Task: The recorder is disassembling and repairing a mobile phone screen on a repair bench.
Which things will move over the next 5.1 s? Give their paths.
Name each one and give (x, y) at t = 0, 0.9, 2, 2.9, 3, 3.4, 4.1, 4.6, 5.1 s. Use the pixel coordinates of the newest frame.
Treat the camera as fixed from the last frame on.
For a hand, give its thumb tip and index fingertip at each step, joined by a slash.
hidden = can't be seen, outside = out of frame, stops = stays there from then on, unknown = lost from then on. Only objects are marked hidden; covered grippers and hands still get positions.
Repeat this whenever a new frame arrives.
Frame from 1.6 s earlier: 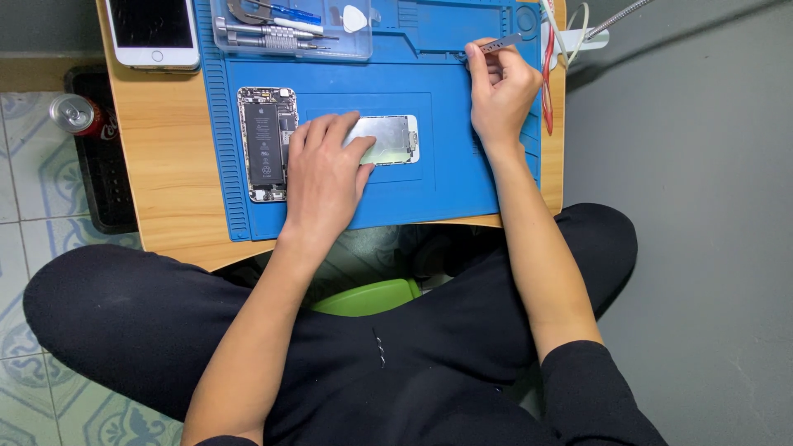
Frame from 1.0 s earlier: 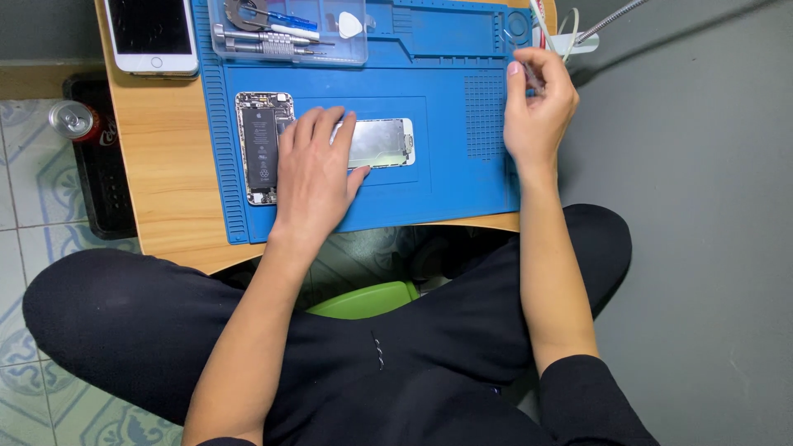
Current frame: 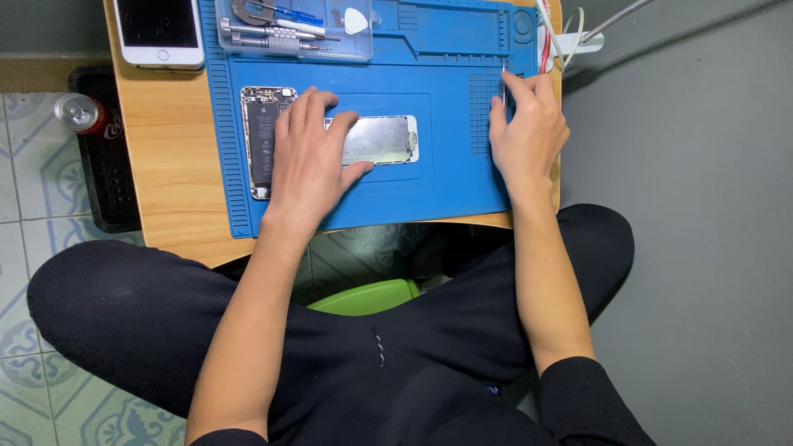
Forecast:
small blue screwdriver: (287, 14) (287, 14) (287, 14) (287, 14) (287, 14) (275, 3) (422, 40) (438, 92) (417, 105)
left hand: (367, 164)/(351, 120) (351, 166)/(356, 133) (360, 149)/(366, 131) (385, 139)/(381, 129) (384, 141)/(380, 130) (379, 141)/(375, 133) (381, 139)/(375, 129) (382, 138)/(381, 129) (384, 138)/(383, 131)
right hand: (499, 101)/(505, 77) (397, 157)/(400, 134) (415, 146)/(410, 141) (462, 62)/(442, 62) (424, 40)/(416, 36) (293, 13)/(299, 2) (407, 45)/(403, 32) (431, 94)/(440, 76) (408, 113)/(435, 74)

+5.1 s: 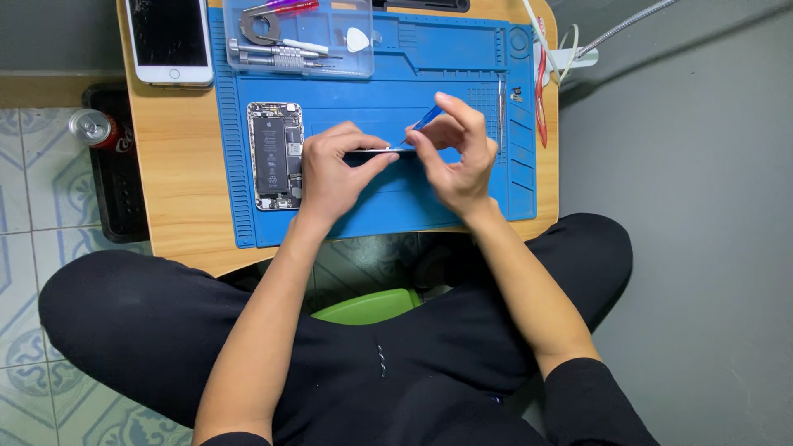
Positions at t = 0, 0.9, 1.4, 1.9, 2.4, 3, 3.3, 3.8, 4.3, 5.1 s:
small blue screwdriver: (421, 123) (404, 129) (402, 135) (399, 133) (396, 132) (397, 130) (396, 130) (395, 134) (397, 132) (464, 105)
right hand: (412, 131)/(438, 94) (396, 135)/(413, 102) (396, 129)/(403, 114) (382, 136)/(383, 122) (397, 133)/(392, 110) (394, 133)/(394, 104) (397, 132)/(391, 107) (387, 136)/(389, 115) (395, 137)/(398, 99) (455, 109)/(492, 66)

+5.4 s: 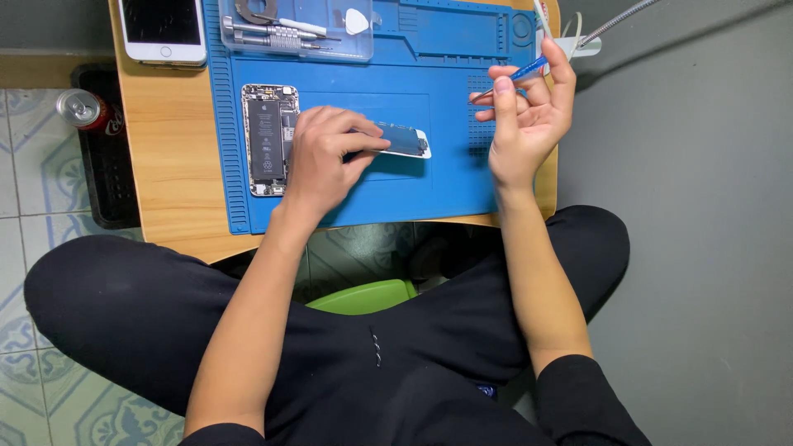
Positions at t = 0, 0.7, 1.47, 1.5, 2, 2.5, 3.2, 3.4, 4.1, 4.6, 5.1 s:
curved metal tweezers: (502, 101) (502, 101) (502, 101) (502, 101) (502, 101) (502, 101) (498, 96) (497, 95) (473, 116) (496, 109) (486, 129)
small blue screwdriver: (514, 78) (475, 101) (439, 121) (439, 120) (398, 37) (292, 8) (302, 11) stops
left hand: (377, 151)/(386, 147) (394, 168)/(394, 154) (403, 159)/(402, 158) (402, 159)/(402, 158) (400, 164)/(401, 158) (400, 169)/(395, 164) (395, 159)/(395, 155) (394, 157)/(401, 151) (398, 153)/(398, 154) (401, 154)/(400, 154) (405, 155)/(404, 157)
right hand: (502, 80)/(548, 41) (465, 105)/(502, 64) (429, 126)/(461, 84) (429, 125)/(462, 83) (393, 40)/(398, 34) (292, 14)/outside (447, 37)/(450, 44) (501, 89)/(512, 97) (476, 110)/(473, 98) (469, 113)/(464, 111) (482, 129)/(462, 136)

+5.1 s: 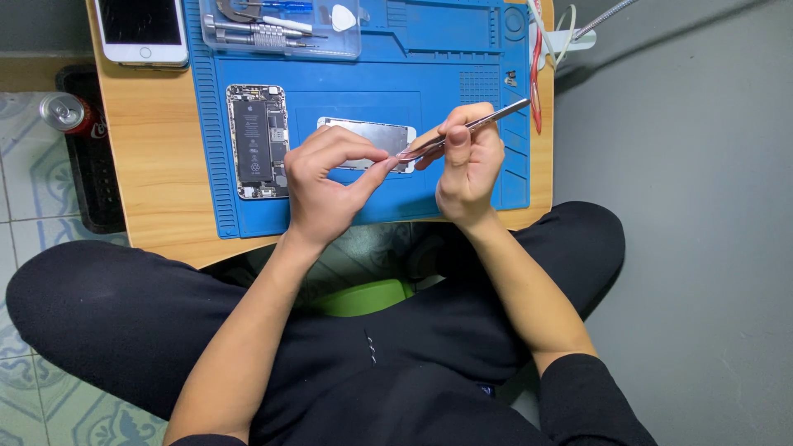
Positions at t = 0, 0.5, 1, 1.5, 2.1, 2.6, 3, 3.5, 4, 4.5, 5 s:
curved metal tweezers: (467, 129) (461, 135) (452, 133) (450, 126) (499, 47) (484, 39) (480, 39) (517, 41) (502, 93) (495, 96) (490, 94)
left hand: (388, 155)/(387, 158) (389, 156)/(392, 159) (386, 153)/(392, 162) (387, 154)/(387, 147) (377, 178)/(375, 145) (376, 177)/(374, 146) (375, 177)/(373, 146) (367, 172)/(372, 147) (378, 171)/(374, 145) stops
right hand: (463, 128)/(445, 135) (444, 131)/(436, 144) (433, 129)/(424, 146) (430, 119)/(420, 135) (480, 44)/(478, 51) (465, 38)/(464, 43) (462, 36)/(461, 40) (500, 35)/(491, 37) (500, 96)/(495, 86) (491, 102)/(492, 81) (404, 176)/(400, 140)

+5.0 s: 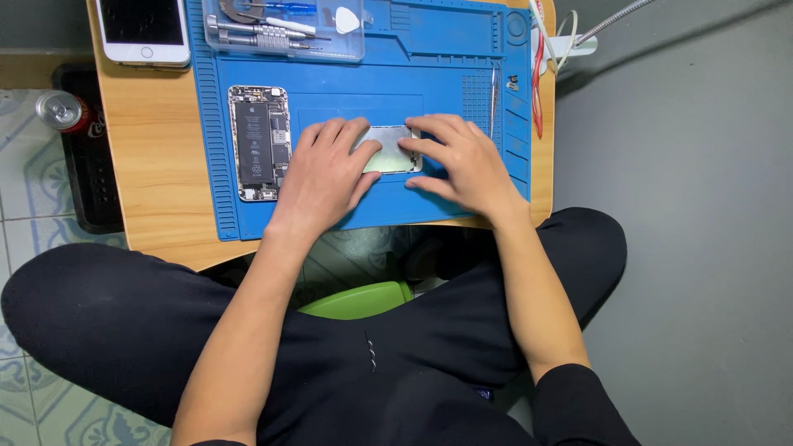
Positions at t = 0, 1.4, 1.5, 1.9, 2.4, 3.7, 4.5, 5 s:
detached white phone screen assembly: (380, 149) (379, 149) (379, 147) (377, 146) (376, 146) (368, 154) (364, 152) (375, 148)
small blue screwdriver: (286, 7) (286, 7) (286, 7) (286, 7) (286, 7) (286, 7) (390, 27) (430, 108)
left hand: (374, 170)/(374, 146) (385, 154)/(379, 141) (389, 152)/(382, 140) (388, 142)/(386, 140) (389, 146)/(385, 140) stops
right hand: (404, 181)/(399, 145) (411, 149)/(404, 144) (410, 148)/(403, 145) (411, 152)/(409, 146) (410, 152)/(405, 150) (354, 33)/(350, 27) (369, 39)/(371, 27) (424, 113)/(430, 82)

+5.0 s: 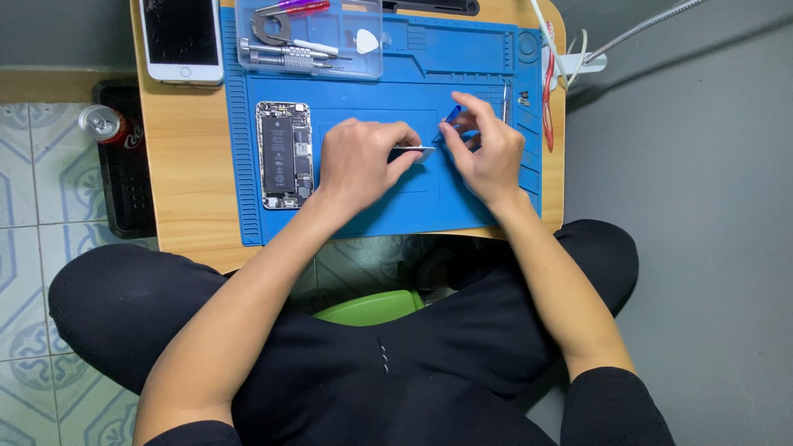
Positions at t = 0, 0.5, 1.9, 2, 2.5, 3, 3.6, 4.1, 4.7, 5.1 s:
detached white phone screen assembly: (406, 149) (405, 151) (405, 151) (405, 151) (404, 150) (402, 150) (404, 151) (405, 156) (379, 151) (379, 156)
small blue screwdriver: (450, 120) (447, 122) (436, 132) (431, 136) (437, 130) (434, 133) (436, 129) (470, 115) (504, 104) (501, 106)
left hand: (410, 155)/(410, 149) (414, 152)/(409, 145) (414, 152)/(412, 145) (413, 151)/(411, 144) (414, 152)/(410, 146) (412, 152)/(409, 146) (413, 152)/(409, 146) (407, 159)/(411, 151) (407, 161)/(415, 151) (397, 175)/(409, 154)
right hand: (447, 121)/(454, 93) (440, 133)/(470, 87) (437, 131)/(444, 104) (438, 136)/(437, 111) (430, 131)/(436, 109) (426, 136)/(431, 116) (430, 131)/(439, 107) (471, 114)/(495, 84) (517, 96)/(529, 81) (513, 97)/(526, 89)

